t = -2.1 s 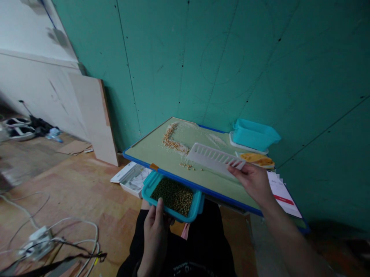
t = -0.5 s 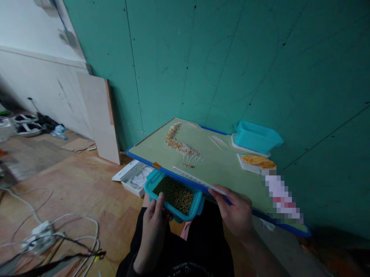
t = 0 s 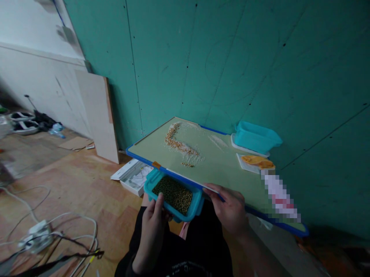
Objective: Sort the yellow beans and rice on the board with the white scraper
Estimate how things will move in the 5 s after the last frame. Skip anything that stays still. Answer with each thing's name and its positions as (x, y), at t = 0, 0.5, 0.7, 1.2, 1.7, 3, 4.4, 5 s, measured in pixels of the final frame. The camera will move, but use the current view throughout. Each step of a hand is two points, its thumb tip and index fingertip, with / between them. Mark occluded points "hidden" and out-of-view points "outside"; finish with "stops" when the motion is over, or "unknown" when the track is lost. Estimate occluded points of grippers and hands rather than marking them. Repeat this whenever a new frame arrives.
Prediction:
white slotted scraper: (191, 182) (214, 179) (221, 170) (208, 161) (196, 159) (192, 158) (186, 167) (184, 167)
right hand: (210, 191)/(204, 188) (229, 189)/(224, 187) (233, 181)/(231, 180) (218, 168)/(217, 168) (207, 167)/(206, 167) (204, 165)/(202, 163) (199, 172)/(198, 173) (196, 174)/(194, 174)

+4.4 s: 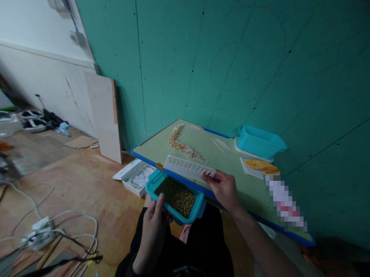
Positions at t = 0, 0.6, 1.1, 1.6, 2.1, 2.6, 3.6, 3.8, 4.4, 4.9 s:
white slotted scraper: (190, 168) (188, 168) (177, 184) (175, 176) (202, 140) (197, 143) (193, 145) (191, 146) (188, 148) (188, 148)
pile of yellow beans and rice: (178, 145) (178, 145) (178, 145) (178, 145) (178, 145) (183, 143) (184, 141) (183, 140) (189, 139) (189, 139)
left hand: (166, 195)/(166, 202) (166, 194)/(165, 204) (163, 193)/(164, 199) (163, 196)/(164, 199) (165, 197)/(165, 205) (167, 199)/(168, 201) (170, 206)/(168, 210) (169, 205)/(168, 209) (169, 204)/(168, 211) (170, 206)/(165, 209)
right hand: (202, 175)/(201, 175) (200, 177)/(198, 176) (195, 191)/(188, 188) (202, 188)/(186, 180) (211, 147)/(212, 147) (206, 147)/(207, 146) (200, 149)/(202, 147) (199, 150)/(201, 148) (197, 152)/(198, 150) (195, 151)/(197, 151)

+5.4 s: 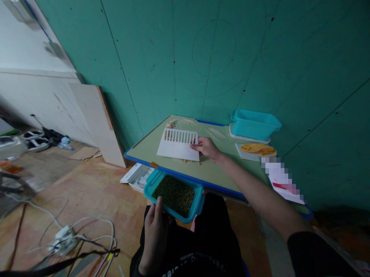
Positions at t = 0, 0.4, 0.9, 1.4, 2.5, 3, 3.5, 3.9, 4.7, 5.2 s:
white slotted scraper: (179, 145) (177, 147) (177, 148) (175, 151) (173, 155) (171, 161) (222, 155) (223, 173) (198, 157) (194, 158)
teal container of green and yellow beans: (174, 195) (174, 195) (173, 195) (173, 195) (174, 194) (175, 194) (177, 195) (177, 194) (171, 196) (166, 192)
right hand: (187, 146)/(189, 144) (186, 147)/(188, 146) (186, 150)/(188, 147) (185, 152)/(186, 150) (184, 156)/(184, 153) (182, 165)/(182, 160) (232, 163)/(232, 160) (236, 186)/(233, 184) (210, 166)/(209, 166) (206, 165)/(206, 165)

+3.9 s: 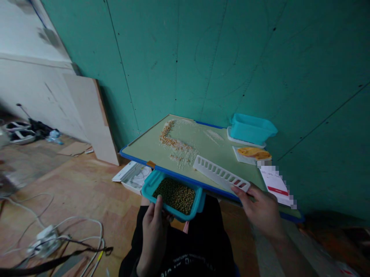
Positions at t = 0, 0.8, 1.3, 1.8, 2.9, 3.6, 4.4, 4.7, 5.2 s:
white slotted scraper: (221, 175) (196, 158) (192, 158) (190, 157) (185, 160) (184, 163) stops
teal container of green and yellow beans: (173, 195) (167, 196) (161, 192) (159, 188) stops
left hand: (164, 196)/(162, 208) (155, 197)/(157, 205) (149, 191)/(151, 193) (148, 189)/(151, 196) (148, 189)/(150, 199) stops
right hand: (233, 188)/(230, 187) (208, 167)/(207, 167) (204, 166)/(203, 166) (201, 165)/(201, 165) (197, 166)/(197, 167) (196, 171)/(195, 171) (195, 172)/(194, 173) (194, 171)/(193, 172) (194, 168)/(193, 167)

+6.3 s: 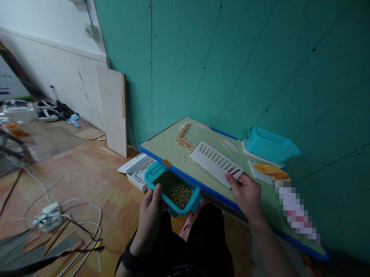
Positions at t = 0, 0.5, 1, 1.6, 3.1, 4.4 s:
white slotted scraper: (216, 164) (198, 157) (192, 158) (200, 164) (201, 177) (201, 167)
left hand: (162, 186)/(164, 192) (157, 180)/(157, 187) (161, 179)/(162, 188) (162, 186)/(161, 195) (165, 182)/(165, 192) (164, 187)/(162, 198)
right hand: (226, 174)/(225, 173) (208, 165)/(207, 165) (203, 166)/(201, 166) (212, 175)/(211, 176) (215, 190)/(212, 188) (222, 184)/(211, 176)

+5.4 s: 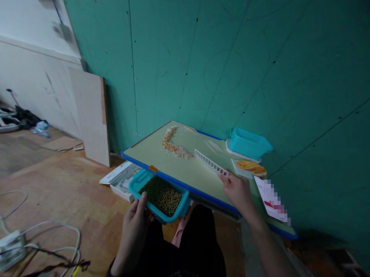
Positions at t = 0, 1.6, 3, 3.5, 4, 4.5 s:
white slotted scraper: (211, 165) (206, 140) (217, 145) (206, 133) (201, 130) (206, 132)
left hand: (148, 194)/(148, 204) (147, 196)/(147, 204) (149, 200)/(147, 213) (148, 201)/(147, 212) (148, 201)/(147, 214) (147, 202)/(146, 208)
right hand: (223, 175)/(220, 173) (213, 145)/(212, 143) (223, 149)/(223, 147) (212, 138)/(212, 137) (207, 135)/(207, 134) (210, 135)/(211, 135)

